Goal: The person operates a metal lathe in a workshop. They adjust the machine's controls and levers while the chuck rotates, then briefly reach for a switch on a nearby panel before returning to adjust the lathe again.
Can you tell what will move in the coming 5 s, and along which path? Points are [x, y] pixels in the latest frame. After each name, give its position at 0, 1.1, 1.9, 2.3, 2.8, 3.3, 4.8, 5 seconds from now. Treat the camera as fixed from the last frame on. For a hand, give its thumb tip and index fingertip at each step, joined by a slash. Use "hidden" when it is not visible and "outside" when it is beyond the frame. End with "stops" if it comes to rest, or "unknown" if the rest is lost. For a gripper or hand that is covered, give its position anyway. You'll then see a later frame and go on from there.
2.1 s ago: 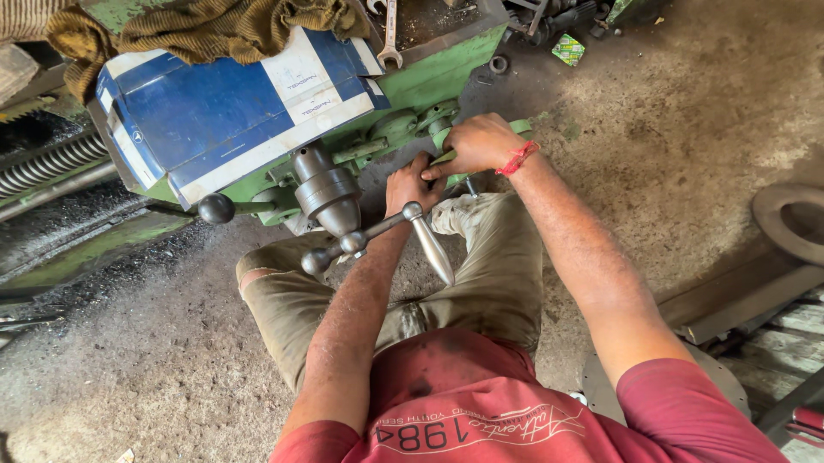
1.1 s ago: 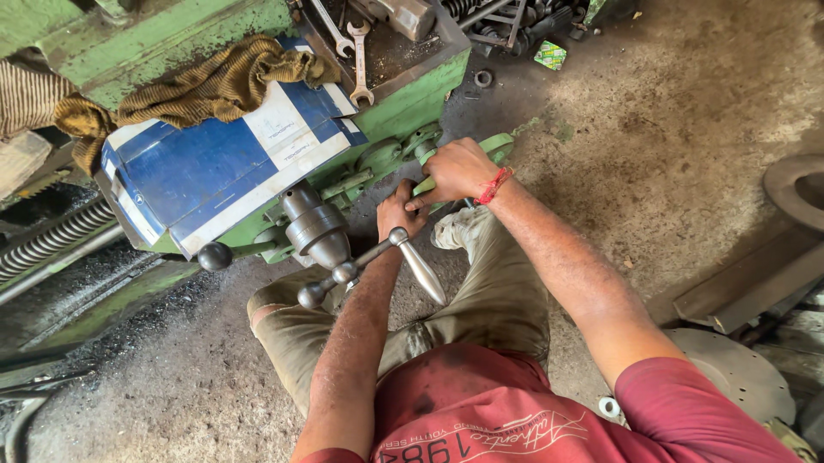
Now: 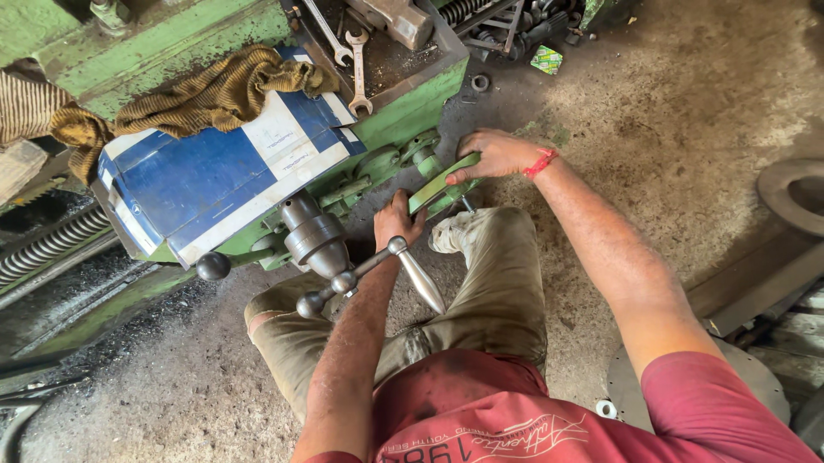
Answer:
left hand: [425, 208]/[410, 198] [442, 198]/[427, 189] [441, 201]/[425, 191] [439, 202]/[425, 193] [437, 202]/[422, 194] [433, 202]/[419, 192] [428, 207]/[415, 195] [426, 206]/[413, 195]
right hand: [446, 188]/[461, 167] [443, 193]/[463, 171] [441, 196]/[462, 173] [442, 198]/[460, 173] [442, 198]/[457, 170] [439, 197]/[454, 168] [432, 202]/[448, 170] [431, 201]/[447, 171]

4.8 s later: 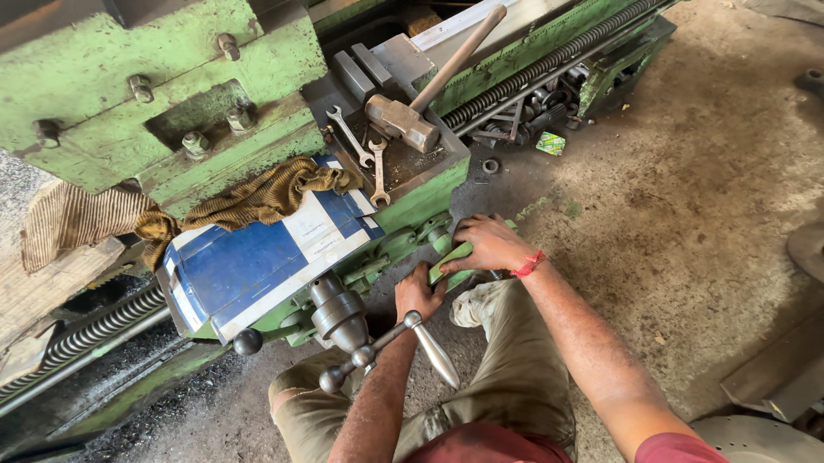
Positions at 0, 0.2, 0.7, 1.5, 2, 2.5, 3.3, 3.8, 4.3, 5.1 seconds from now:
right hand: [446, 276]/[460, 246] [445, 275]/[459, 247] [443, 277]/[457, 244] [439, 282]/[456, 250] [438, 282]/[458, 252] [437, 283]/[457, 253] [437, 287]/[456, 255] [436, 287]/[455, 256] stops

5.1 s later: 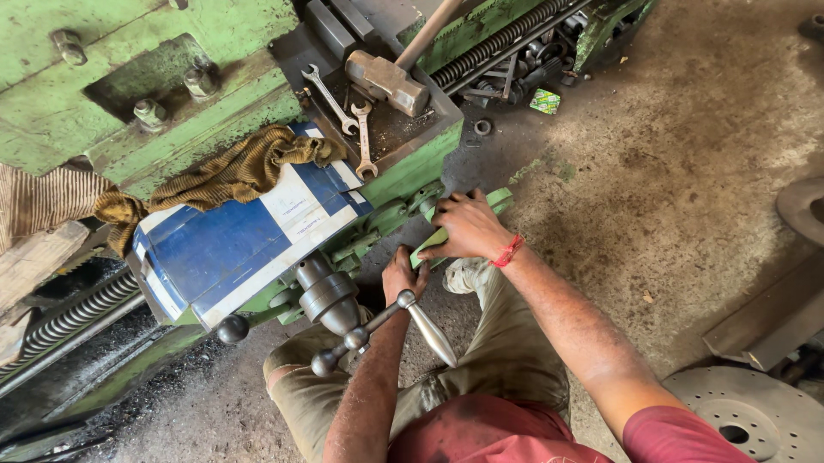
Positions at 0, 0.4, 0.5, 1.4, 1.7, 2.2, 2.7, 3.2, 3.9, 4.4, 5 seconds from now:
left hand: [426, 262]/[412, 253] [425, 262]/[411, 254] [425, 263]/[411, 254] [424, 261]/[411, 253] [424, 261]/[410, 254] [430, 259]/[418, 245] [430, 258]/[418, 247] [431, 257]/[416, 250] [447, 246]/[429, 236] stops
right hand: [425, 264]/[443, 230] [424, 266]/[443, 231] [423, 267]/[442, 231] [422, 268]/[440, 233] [420, 267]/[439, 233] [419, 265]/[435, 233] [425, 267]/[435, 233] [450, 244]/[465, 204] [445, 244]/[462, 203] [444, 251]/[459, 203] [442, 252]/[457, 204]

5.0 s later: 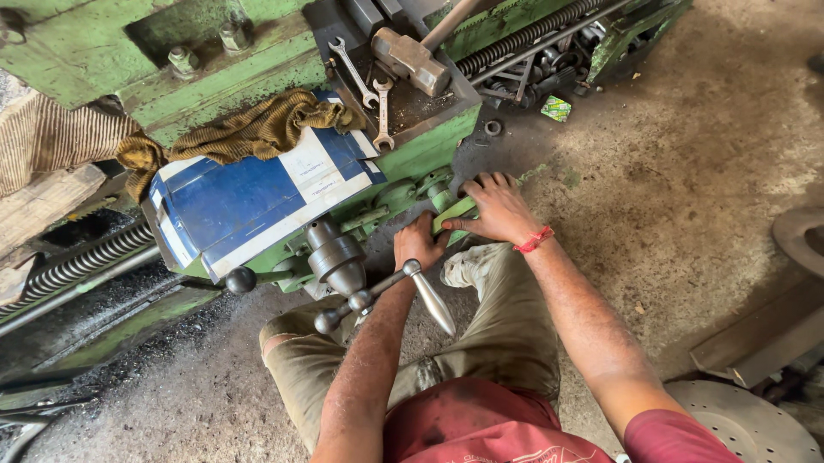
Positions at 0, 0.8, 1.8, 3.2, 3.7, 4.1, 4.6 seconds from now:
left hand: [448, 231]/[433, 220] [446, 233]/[433, 218] [432, 238]/[419, 222] [421, 239]/[407, 230] [425, 241]/[411, 230] stops
right hand: [447, 231]/[465, 187] [446, 229]/[463, 187] [431, 235]/[454, 193] [421, 245]/[443, 197] [421, 244]/[447, 202] stops

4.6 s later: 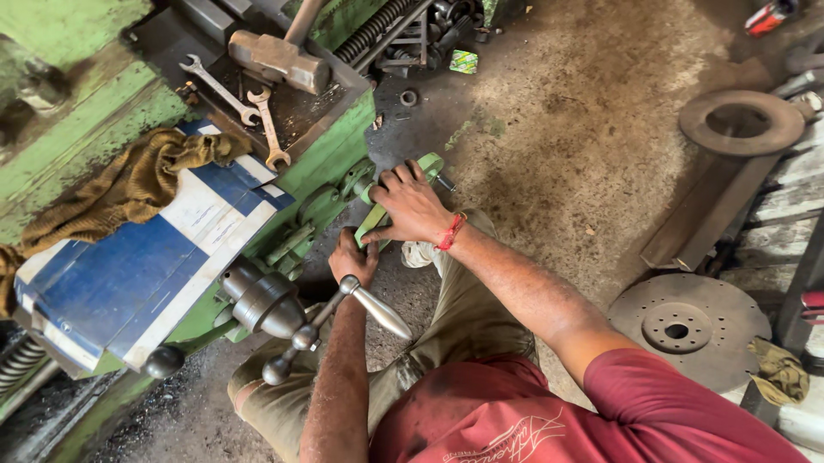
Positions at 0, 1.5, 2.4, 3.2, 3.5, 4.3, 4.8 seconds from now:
green carriage handwheel: [389, 210] [392, 208] [396, 204] [398, 200] [403, 194] stops
left hand: [373, 238]/[356, 230] [373, 241]/[358, 234] [377, 236]/[360, 229] [379, 232]/[362, 227] [385, 231]/[367, 216] [384, 223]/[369, 218] [402, 222]/[377, 200]
right hand: [367, 246]/[378, 195] [366, 248]/[377, 196] [366, 246]/[375, 196] [369, 241]/[378, 192] [373, 237]/[371, 186] [405, 192]/[406, 157] [404, 198]/[412, 159]

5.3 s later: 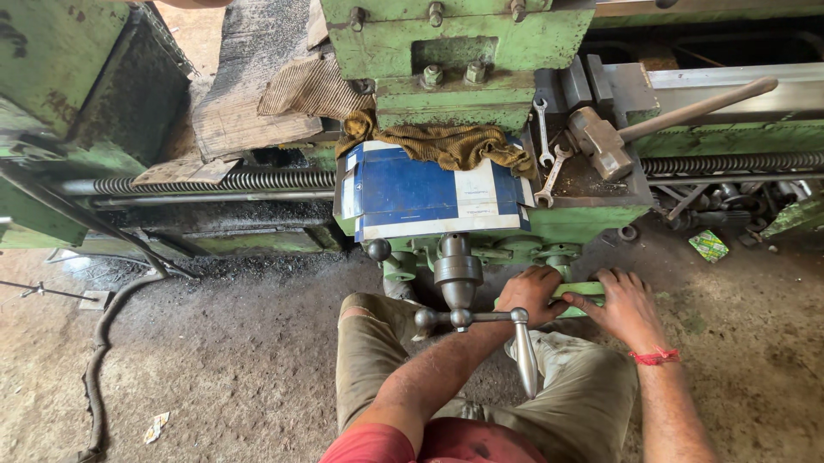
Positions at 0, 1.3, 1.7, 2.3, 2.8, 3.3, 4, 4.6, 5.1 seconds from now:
left hand: [565, 305]/[557, 284] [558, 309]/[549, 287] [555, 309]/[548, 288] [551, 308]/[544, 287] [549, 306]/[541, 285] [551, 311]/[543, 290] [546, 313]/[538, 290] [544, 313]/[536, 290] [542, 312]/[532, 288]
right hand: [568, 301]/[599, 277] [557, 306]/[591, 283] [555, 308]/[588, 286] [552, 307]/[584, 287] [547, 305]/[581, 285] [546, 310]/[582, 290] [542, 313]/[579, 292] stops

